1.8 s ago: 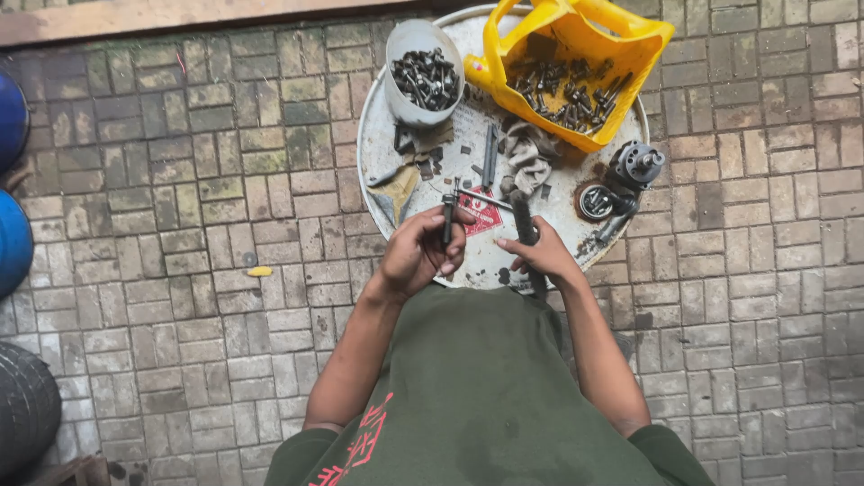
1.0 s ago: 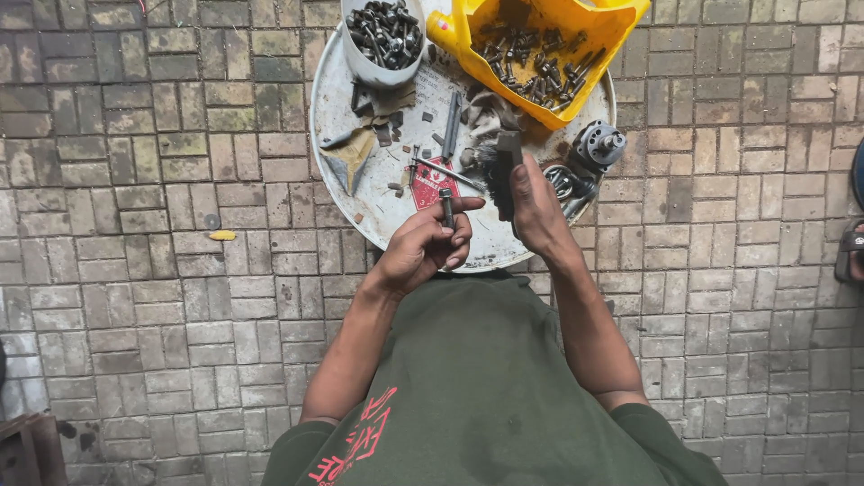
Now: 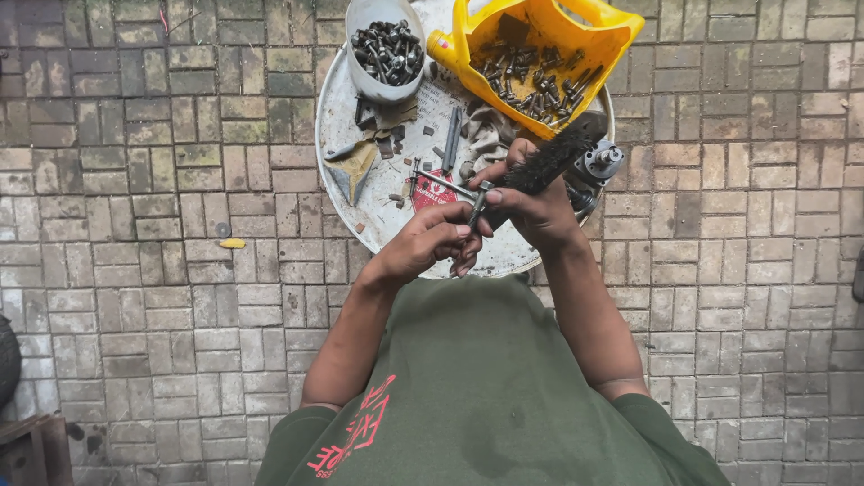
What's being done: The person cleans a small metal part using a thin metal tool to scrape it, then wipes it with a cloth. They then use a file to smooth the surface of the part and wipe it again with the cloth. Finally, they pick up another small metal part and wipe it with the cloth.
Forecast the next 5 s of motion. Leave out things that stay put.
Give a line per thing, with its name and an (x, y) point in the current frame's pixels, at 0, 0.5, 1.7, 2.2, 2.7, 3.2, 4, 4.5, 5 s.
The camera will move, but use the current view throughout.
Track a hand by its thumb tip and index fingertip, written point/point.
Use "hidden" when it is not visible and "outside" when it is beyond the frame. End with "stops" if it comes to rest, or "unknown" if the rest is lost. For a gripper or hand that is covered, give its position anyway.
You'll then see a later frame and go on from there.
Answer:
dark metal bolt: (478, 207) (488, 217) (466, 202) (473, 206) (458, 236) (458, 244) (447, 245) (421, 196) (439, 221)
dark-handled wire brush: (553, 159) (562, 184) (491, 203) (504, 229) (517, 219) (510, 217) (497, 196) (452, 229) (456, 229)
left hand: (465, 228)/(485, 229) (479, 231)/(499, 230) (463, 212)/(479, 213) (463, 215)/(462, 230) (447, 244)/(450, 251) (445, 238)/(440, 251) (438, 243)/(435, 259) (414, 204)/(432, 216) (435, 227)/(454, 232)
right hand: (486, 196)/(518, 169) (488, 227)/(526, 192) (500, 216)/(499, 216) (513, 248)/(518, 220) (507, 243)/(526, 210) (528, 250)/(523, 207) (507, 221)/(530, 193) (450, 238)/(468, 223) (458, 197)/(458, 191)

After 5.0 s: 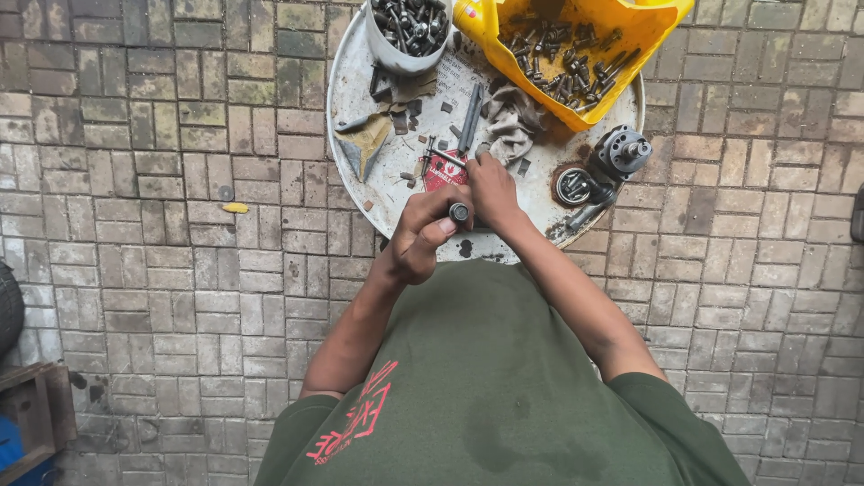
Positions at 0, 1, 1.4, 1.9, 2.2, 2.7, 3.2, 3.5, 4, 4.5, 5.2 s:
dark metal bolt: (458, 213) (463, 221) (467, 220) (468, 227) (470, 231) (469, 230) (474, 234) (469, 246) (471, 245) (473, 248) (470, 229)
dark-handled wire brush: (470, 215) (504, 229) stops
thin silver metal tool: (452, 159) (586, 273) (564, 323) (593, 293) (600, 279) (622, 298) (623, 268) (618, 257) (627, 277) (613, 254) (608, 286)
left hand: (453, 219)/(472, 225) (451, 227)/(455, 236) (458, 226)/(451, 236) (457, 222)/(455, 237) (458, 227)/(456, 242) (458, 228)/(456, 243) (463, 233)/(457, 246) (460, 241)/(456, 256) (460, 239)/(454, 253) (464, 243)/(460, 255) (461, 231)/(453, 242)
right hand: (472, 181)/(472, 174) (520, 243)/(540, 246) (503, 257)/(521, 268) (518, 246)/(539, 254) (523, 242)/(547, 249) (528, 252)/(552, 259) (528, 234)/(553, 240) (531, 221)/(554, 231) (524, 259)/(554, 260) (520, 245)/(547, 248) (528, 238)/(540, 261)

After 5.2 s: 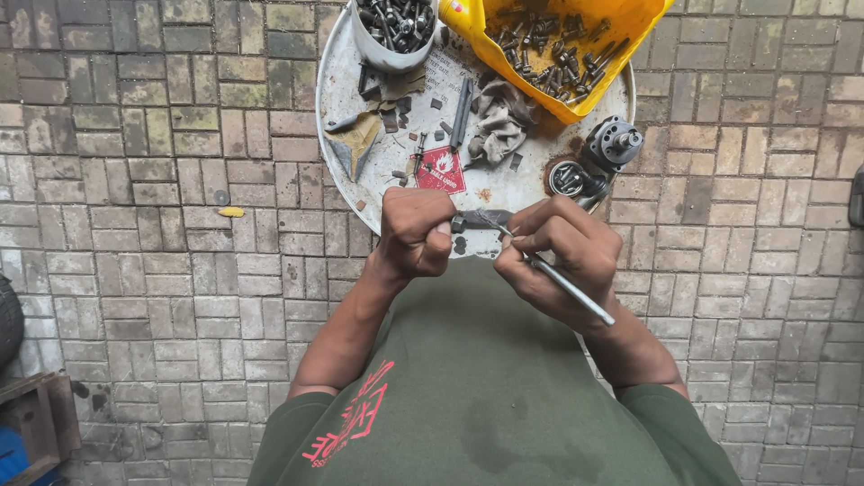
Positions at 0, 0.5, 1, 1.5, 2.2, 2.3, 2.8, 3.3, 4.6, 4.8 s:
dark metal bolt: (456, 224) (459, 231) (463, 231) (465, 225) (464, 220) (466, 218) (466, 213) (473, 220) (436, 192) (433, 190)
thin silver metal tool: (547, 267) (562, 252) (570, 267) (569, 251) (565, 258) (565, 269) (560, 263) (577, 243) (477, 184) (477, 184)
left hand: (447, 226)/(441, 238) (447, 231)/(443, 243) (450, 230)/(449, 243) (454, 221)/(456, 235) (452, 219)/(449, 235) (454, 216)/(449, 232) (455, 212)/(450, 228) (460, 216)/(457, 234) (427, 196)/(436, 209) (423, 195)/(435, 210)
right hand: (514, 230)/(526, 253) (513, 239)/(536, 252) (519, 244)/(545, 261) (518, 238)/(542, 252) (518, 228)/(542, 247) (519, 232)/(542, 254) (511, 235)/(538, 251) (524, 228)/(550, 241) (481, 154)/(502, 138) (489, 146)/(498, 143)

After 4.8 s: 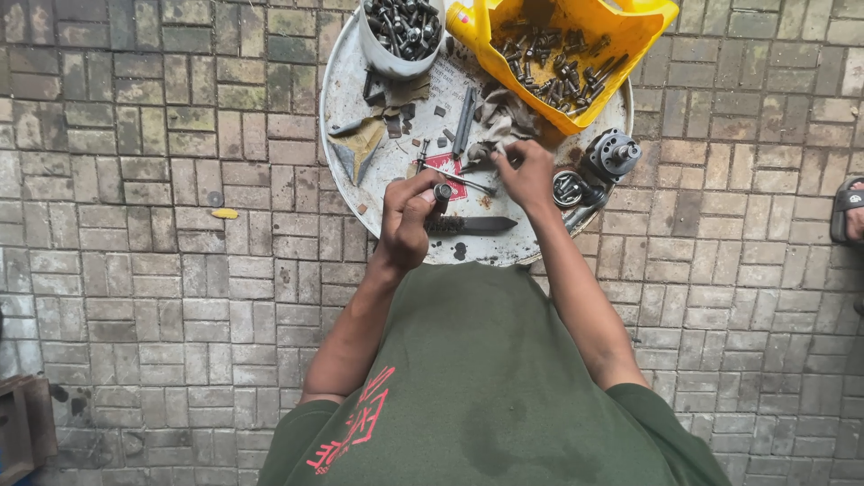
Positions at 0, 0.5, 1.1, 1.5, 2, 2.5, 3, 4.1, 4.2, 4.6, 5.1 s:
dark metal bolt: (441, 196) (470, 205) (465, 214) (466, 218) (465, 209) (478, 229) hidden (451, 220) (449, 222) (475, 224) (459, 226)
stained off-white cloth: (497, 135) (477, 169) (468, 188) (465, 188) (472, 212) (476, 203) (480, 218) (475, 210) (471, 207) (492, 210) (478, 150)
left hand: (432, 201)/(442, 216) (461, 200)/(463, 220) (460, 210)/(456, 236) (461, 214)/(459, 233) (463, 220)/(472, 213) (478, 233)/(478, 232) (463, 213)/(445, 243) (430, 196)/(435, 237) (434, 195)/(435, 236) (454, 202)/(447, 241) (443, 200)/(452, 223)
right hand: (492, 154)/(500, 152) (474, 215)/(480, 204) (467, 220)/(483, 218) (480, 221)/(486, 218) (488, 235)/(484, 227) (479, 236)/(468, 256) (472, 258)/(493, 255) (498, 213)/(483, 214) (479, 225)/(473, 222) (499, 189)/(484, 222) (469, 212)/(475, 183)

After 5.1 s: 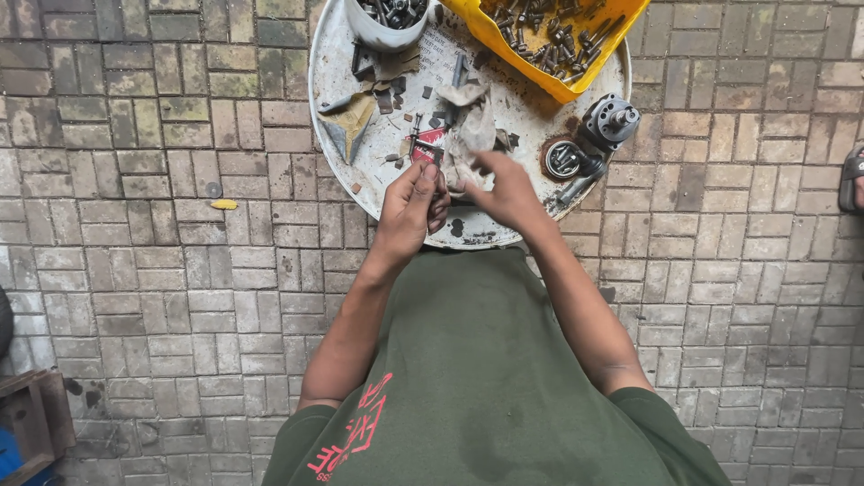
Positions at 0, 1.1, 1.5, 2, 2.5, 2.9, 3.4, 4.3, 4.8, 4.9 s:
dark metal bolt: (450, 193) (440, 199) (407, 198) (419, 162) (381, 91) (339, 14) hidden hidden hidden hidden
dark-handled wire brush: (460, 197) (470, 162) (478, 191) (497, 216) (498, 212) (473, 197) (452, 199) (482, 170) (448, 164) (451, 162)
stained off-white cloth: (470, 119) (483, 124) (483, 124) (470, 150) (475, 130) (418, 59) (424, 91) stops
slim metal bolt: (414, 132) (414, 132) (414, 132) (414, 132) (414, 132) (414, 132) (425, 139) (446, 152) (461, 178) (457, 179)
left hand: (432, 167)/(442, 191) (458, 211)/(452, 202) (415, 207)/(421, 204) (424, 167)/(439, 173) (460, 150)/(467, 153) (349, 26)/(364, 31) (448, 146)/(443, 154) (454, 167)/(452, 168) (425, 175)/(417, 144) (429, 184)/(423, 144)
right hand: (463, 184)/(468, 154) (491, 201)/(496, 177) (491, 223)/(493, 182) (494, 267)/(479, 232) (509, 252)/(493, 233) (476, 220)/(483, 203) (462, 209)/(470, 190) (444, 191)/(451, 154) (458, 184)/(456, 184) (455, 188)/(454, 189)

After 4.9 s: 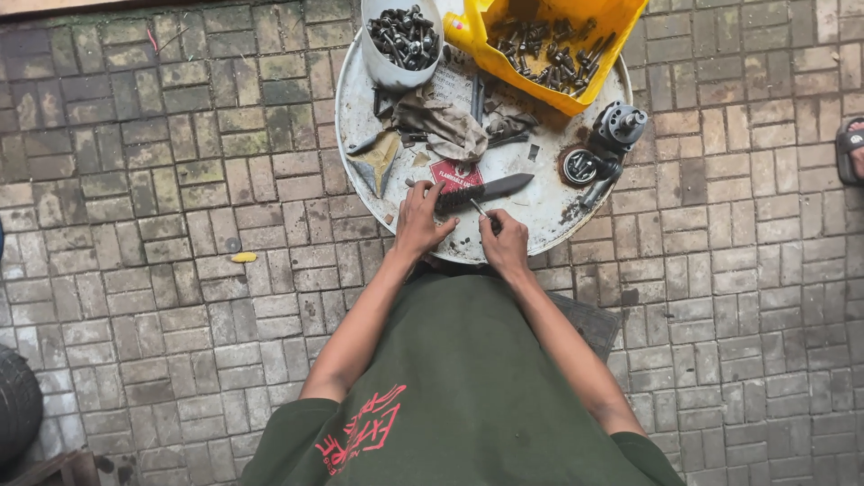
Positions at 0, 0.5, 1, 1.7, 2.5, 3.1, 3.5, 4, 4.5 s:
dark-handled wire brush: (482, 193) (473, 207) (470, 208) (472, 205) (472, 201) (471, 200) (470, 201) (472, 198) (465, 203)
slim metal bolt: (482, 211) (476, 220) (460, 227) (454, 228) (454, 220) (455, 221) (457, 220) (457, 216) (470, 189)
left hand: (456, 220)/(445, 185) (448, 229)/(437, 216) stops
right hand: (482, 219)/(480, 220) (475, 222)/(471, 224) (461, 224)/(459, 230) (453, 227)/(450, 234) (453, 222)/(452, 238) (455, 221)/(454, 240) (454, 221)/(461, 236) (459, 219)/(461, 236) (476, 193)/(472, 194)

